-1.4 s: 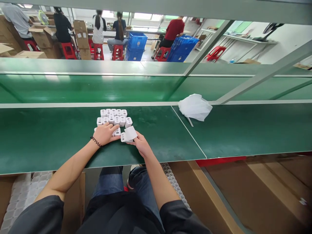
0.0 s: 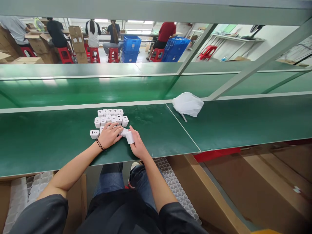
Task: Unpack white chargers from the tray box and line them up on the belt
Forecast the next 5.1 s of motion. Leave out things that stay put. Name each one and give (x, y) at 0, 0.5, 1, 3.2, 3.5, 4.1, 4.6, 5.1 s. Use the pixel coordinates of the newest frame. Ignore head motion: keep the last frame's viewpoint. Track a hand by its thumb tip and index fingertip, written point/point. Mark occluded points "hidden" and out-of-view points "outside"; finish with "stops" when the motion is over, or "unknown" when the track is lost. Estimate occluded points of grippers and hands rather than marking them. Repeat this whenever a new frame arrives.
row of white chargers: hidden hidden hidden (210, 187) (199, 177) (120, 140) (114, 139) (115, 140)
left hand: (122, 135)/(123, 130) (121, 136)/(124, 125) (110, 133)/(110, 115) (159, 160)/(179, 155) (180, 176)/(196, 159) (121, 147)/(121, 135) (116, 145)/(114, 132) (128, 145)/(126, 135)
right hand: (130, 141)/(129, 126) (127, 136)/(128, 125) (126, 134)/(128, 123) (220, 187)/(208, 176) (214, 175)/(193, 159) (133, 139)/(128, 135) (132, 138)/(131, 135) (135, 140)/(133, 134)

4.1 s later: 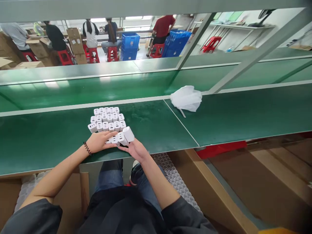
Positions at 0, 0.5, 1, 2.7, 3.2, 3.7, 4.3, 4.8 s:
row of white chargers: (115, 138) (110, 137) (111, 138) hidden hidden hidden (107, 134) (107, 134)
row of white chargers: hidden hidden hidden hidden (177, 186) (226, 196) (122, 147) (107, 146)
left hand: (116, 145)/(116, 133) (111, 143)/(110, 130) (122, 142)/(121, 133) unknown
right hand: (127, 135)/(123, 133) (126, 135)/(126, 133) (129, 137)/(128, 132) (177, 183)/(184, 191) (175, 179)/(183, 189) (240, 195)/(216, 174) (133, 147)/(120, 145) (121, 141)/(119, 139)

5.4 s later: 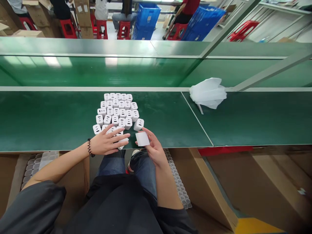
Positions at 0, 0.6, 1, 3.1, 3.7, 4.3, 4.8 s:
row of white chargers: hidden hidden hidden (191, 191) (211, 147) (171, 128) (164, 126)
left hand: (118, 150)/(128, 144) (133, 142)/(134, 135) (125, 135)/(128, 127) unknown
right hand: (141, 140)/(142, 128) (136, 142)/(140, 134) (136, 142)/(138, 132) (196, 189)/(191, 189) (222, 149)/(197, 128) (182, 130)/(171, 127) (183, 129)/(180, 123)

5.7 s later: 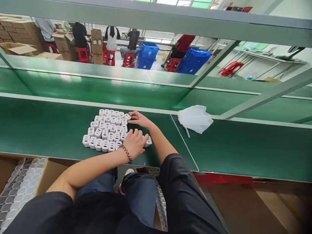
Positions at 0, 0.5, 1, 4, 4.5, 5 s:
row of white chargers: (139, 138) (131, 138) (131, 124) hidden hidden hidden
left hand: (144, 149)/(147, 134) (86, 132)/(84, 123) (79, 138)/(77, 129) unknown
right hand: (130, 122)/(132, 116) (130, 144)/(131, 133) (130, 126)/(131, 115) unknown

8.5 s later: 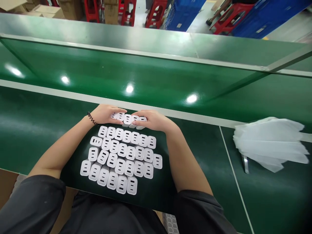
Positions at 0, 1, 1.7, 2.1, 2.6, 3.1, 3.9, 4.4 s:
left hand: (123, 124)/(126, 111) (111, 124)/(115, 109) (115, 123)/(119, 110) (115, 123)/(120, 112) (115, 123)/(120, 110) (115, 125)/(118, 111) (114, 125)/(118, 111) (113, 123)/(121, 114)
right hand: (132, 123)/(131, 118) (135, 129)/(129, 116) (140, 117)/(131, 114) (141, 111)/(132, 115) (147, 108)/(136, 112) (148, 111)/(136, 120) (146, 112)/(135, 120) (147, 110)/(137, 118)

